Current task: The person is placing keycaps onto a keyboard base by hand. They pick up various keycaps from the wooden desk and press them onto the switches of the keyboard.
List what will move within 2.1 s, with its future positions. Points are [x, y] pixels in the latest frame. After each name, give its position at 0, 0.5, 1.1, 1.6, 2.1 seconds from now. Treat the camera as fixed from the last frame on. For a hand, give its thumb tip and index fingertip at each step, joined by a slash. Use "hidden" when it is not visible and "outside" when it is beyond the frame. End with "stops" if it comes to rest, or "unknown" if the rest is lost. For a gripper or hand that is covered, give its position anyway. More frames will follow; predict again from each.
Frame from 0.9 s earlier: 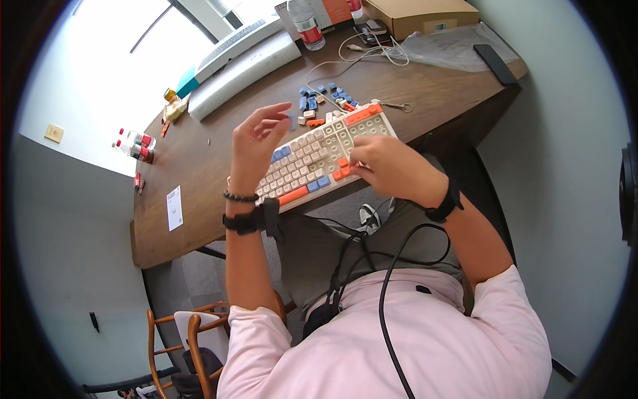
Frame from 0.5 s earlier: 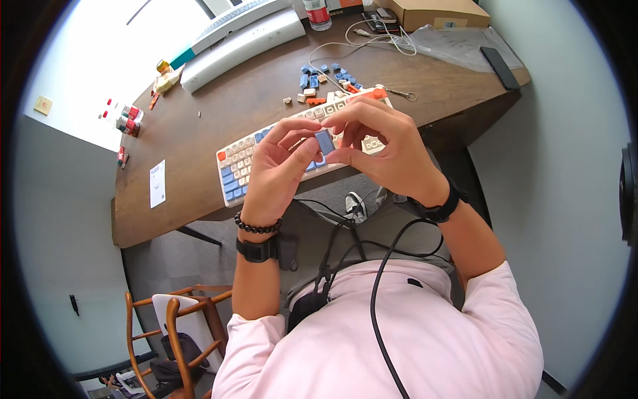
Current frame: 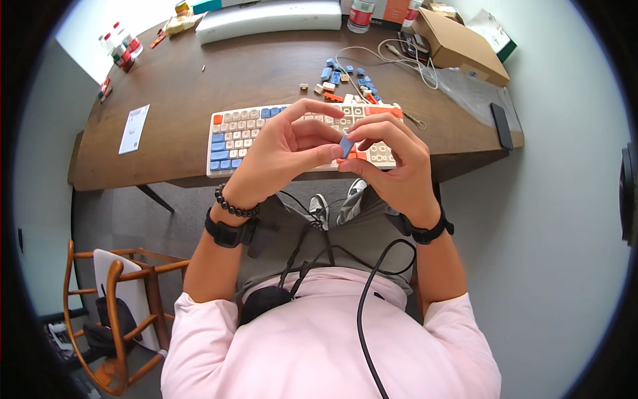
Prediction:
blue keycap: [346, 147] [366, 116] [342, 135] stops
left hand: [338, 150]/[341, 114] [320, 122]/[320, 107] [314, 155]/[314, 144] [335, 166]/[342, 139] [324, 155]/[327, 130]
right hand: [342, 159]/[352, 138] [370, 125]/[369, 115] [352, 142]/[350, 134] stops

